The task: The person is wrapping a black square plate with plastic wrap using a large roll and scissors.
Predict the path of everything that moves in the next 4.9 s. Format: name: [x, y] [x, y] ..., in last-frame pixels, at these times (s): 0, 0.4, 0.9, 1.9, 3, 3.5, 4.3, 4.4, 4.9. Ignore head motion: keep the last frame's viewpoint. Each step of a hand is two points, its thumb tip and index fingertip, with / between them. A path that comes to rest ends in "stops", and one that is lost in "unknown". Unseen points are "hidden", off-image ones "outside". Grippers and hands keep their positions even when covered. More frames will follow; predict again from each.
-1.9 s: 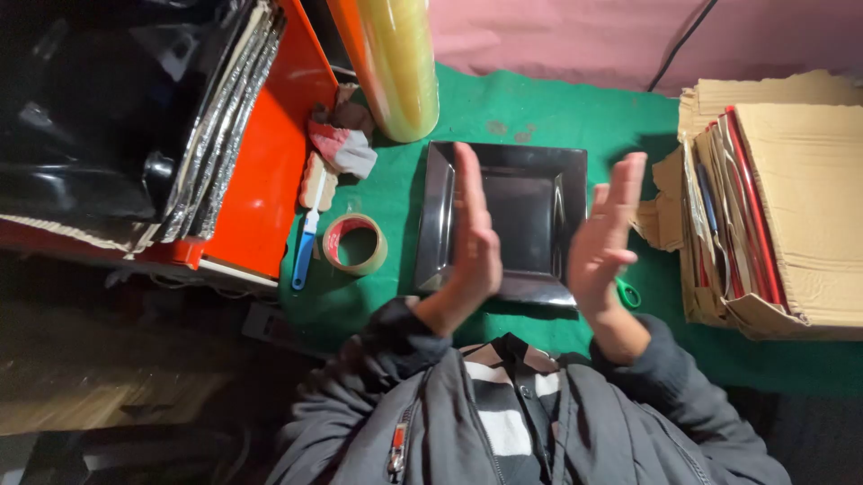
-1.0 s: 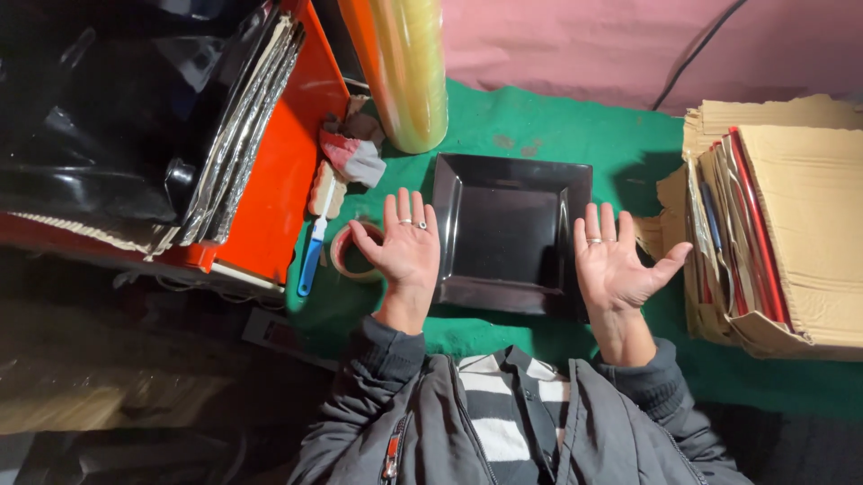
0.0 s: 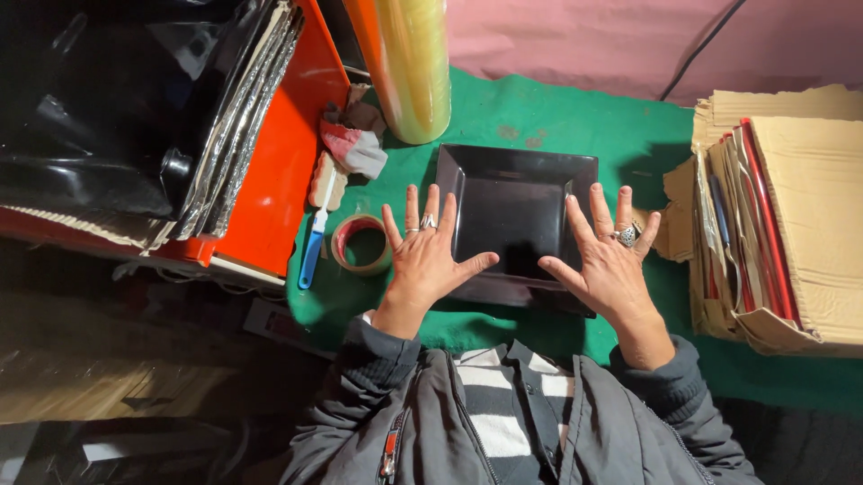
roll of packing tape: [361, 244] [361, 244] [361, 244] [60, 107] [106, 98] stops
large roll of plastic wrap: [410, 67] [410, 67] [410, 67] [410, 67] [410, 67] [410, 67] [399, 27] [402, 21] [422, 9]
left hand: [496, 259]/[445, 193] [490, 266]/[437, 198] [395, 259]/[350, 209] [156, 159]/outside [252, 155]/[186, 112] [437, 130]/[379, 49] outside outside [444, 70]/outside
right hand: [541, 263]/[572, 201] [545, 261]/[574, 201] [547, 260]/[573, 200] [557, 261]/[581, 203] [559, 263]/[582, 205] [587, 258]/[609, 216] [609, 244]/[616, 208] [605, 231]/[619, 189] [527, 168]/[584, 68]

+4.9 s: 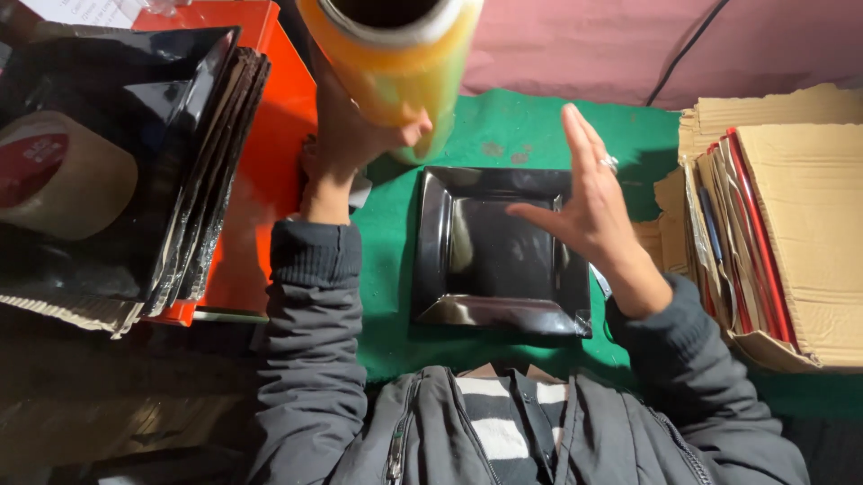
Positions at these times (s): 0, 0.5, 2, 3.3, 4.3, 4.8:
large roll of plastic wrap: [395, 61] [475, 154] [512, 97] [529, 106] [535, 154] [535, 154]
square cardboard sheet: [812, 236] [812, 236] [812, 236] [812, 236] [812, 236] [852, 234]
left hand: [422, 120]/[341, 18] [455, 215]/[403, 101] [419, 142]/[355, 82] [422, 123]/[387, 111] [440, 203]/[405, 159] [445, 232]/[416, 191]
right hand: [516, 212]/[568, 113] [500, 157]/[496, 121] [507, 175]/[525, 78] [636, 133]/[682, 103] [779, 288]/[805, 314] [764, 293]/[803, 322]

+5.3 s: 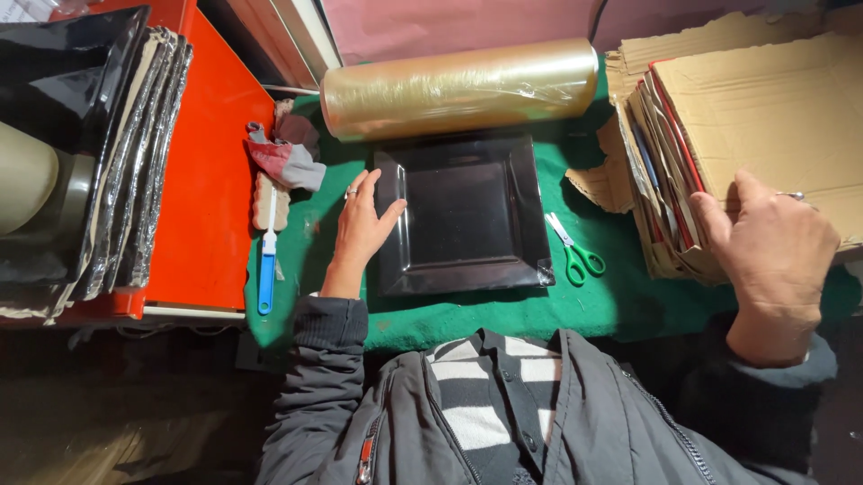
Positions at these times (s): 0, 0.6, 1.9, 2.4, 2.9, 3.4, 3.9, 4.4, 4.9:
square cardboard sheet: [771, 128] [776, 116] [784, 84] [753, 93] [722, 121] stops
spoon with dark blue handle: [654, 178] [654, 178] [654, 178] [654, 178] [654, 178] [673, 165] [484, 244] [265, 209] [271, 223]
left hand: [402, 203]/[375, 171] [401, 206]/[376, 176] [421, 213]/[419, 176] [478, 479]/[521, 440] [513, 484]/[513, 463] [467, 441]/[508, 392] [447, 262]/[448, 236] [275, 261]/[259, 225] [213, 287]/[193, 270]
right hand: [699, 201]/[738, 219] [726, 171]/[742, 180] [726, 181]/[739, 153] [728, 191]/[716, 170] [665, 209]/[679, 204] [695, 220]/[702, 220] [513, 238]/[509, 231] [509, 238]/[510, 197] [510, 234]/[512, 197]

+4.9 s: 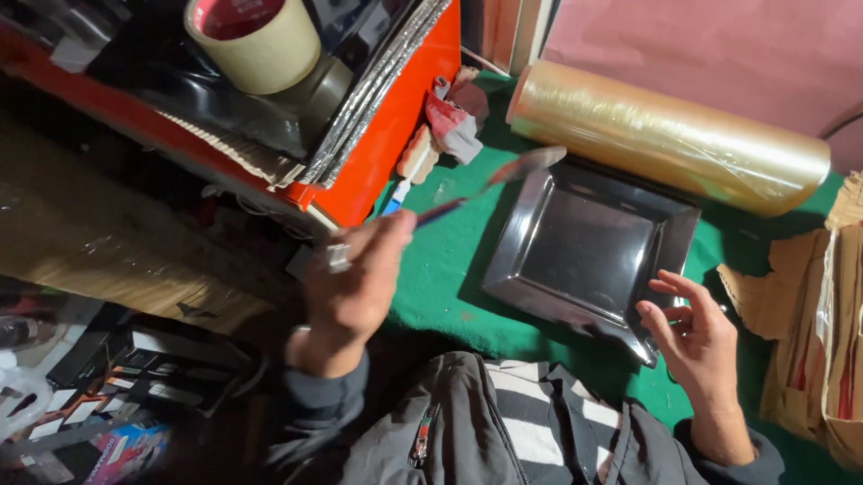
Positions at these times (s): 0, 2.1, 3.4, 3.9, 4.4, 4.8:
right hand: [642, 310]/[662, 276] [691, 309]/[715, 286] [736, 200]/[739, 199] [719, 230]/[718, 227] [720, 238]/[718, 236] [723, 240]/[721, 235]

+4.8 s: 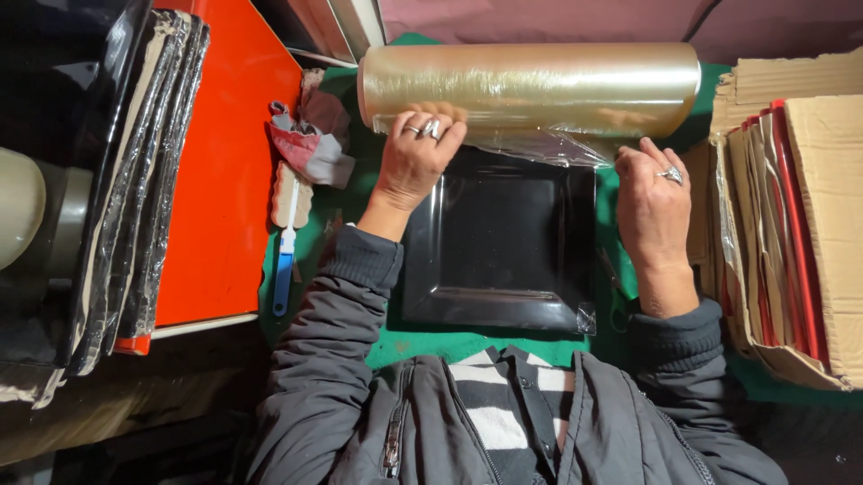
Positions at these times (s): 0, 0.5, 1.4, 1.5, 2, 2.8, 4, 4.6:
large roll of plastic wrap: [529, 89] [526, 90] [524, 89] [525, 83] [525, 54] [523, 48] hidden hidden
left hand: [450, 132]/[457, 125] [435, 132]/[445, 119] [408, 142]/[415, 131] [405, 145]/[414, 133] [401, 173]/[408, 163] [383, 241]/[397, 224] [380, 415]/[391, 403] [381, 439]/[391, 423]
right hand: [627, 166]/[623, 161] [630, 165]/[618, 152] [637, 159]/[625, 152] [640, 159]/[628, 153] [648, 181]/[636, 176] [658, 244]/[646, 239] [637, 440]/[628, 426] [632, 467]/[617, 445]

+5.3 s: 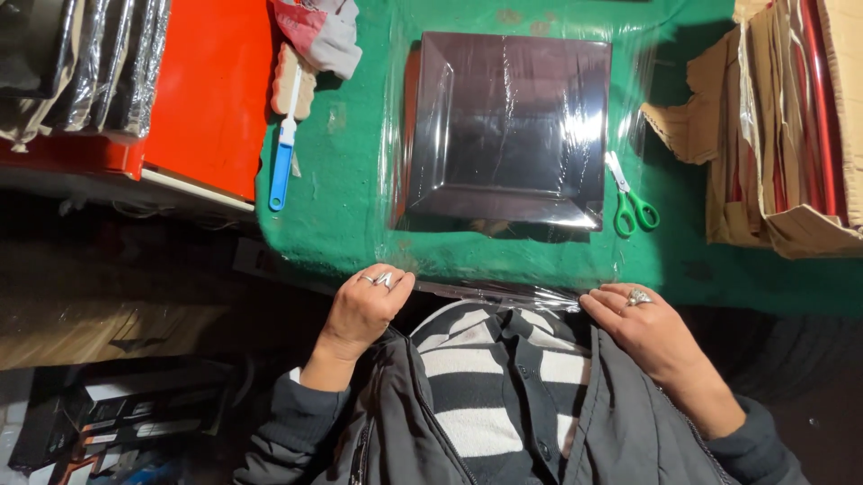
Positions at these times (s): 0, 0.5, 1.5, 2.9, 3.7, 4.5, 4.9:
left hand: [398, 290]/[405, 277] [402, 288]/[407, 277] [494, 191]/[471, 131] [450, 198]/[476, 71] [438, 191]/[459, 68] [438, 219]/[440, 193] [436, 200]/[443, 184]
right hand: [610, 322]/[587, 296] [519, 237]/[495, 177] [497, 196]/[490, 140] [529, 195]/[528, 78] [553, 190]/[567, 87] [570, 228]/[565, 191] [575, 210]/[561, 191]

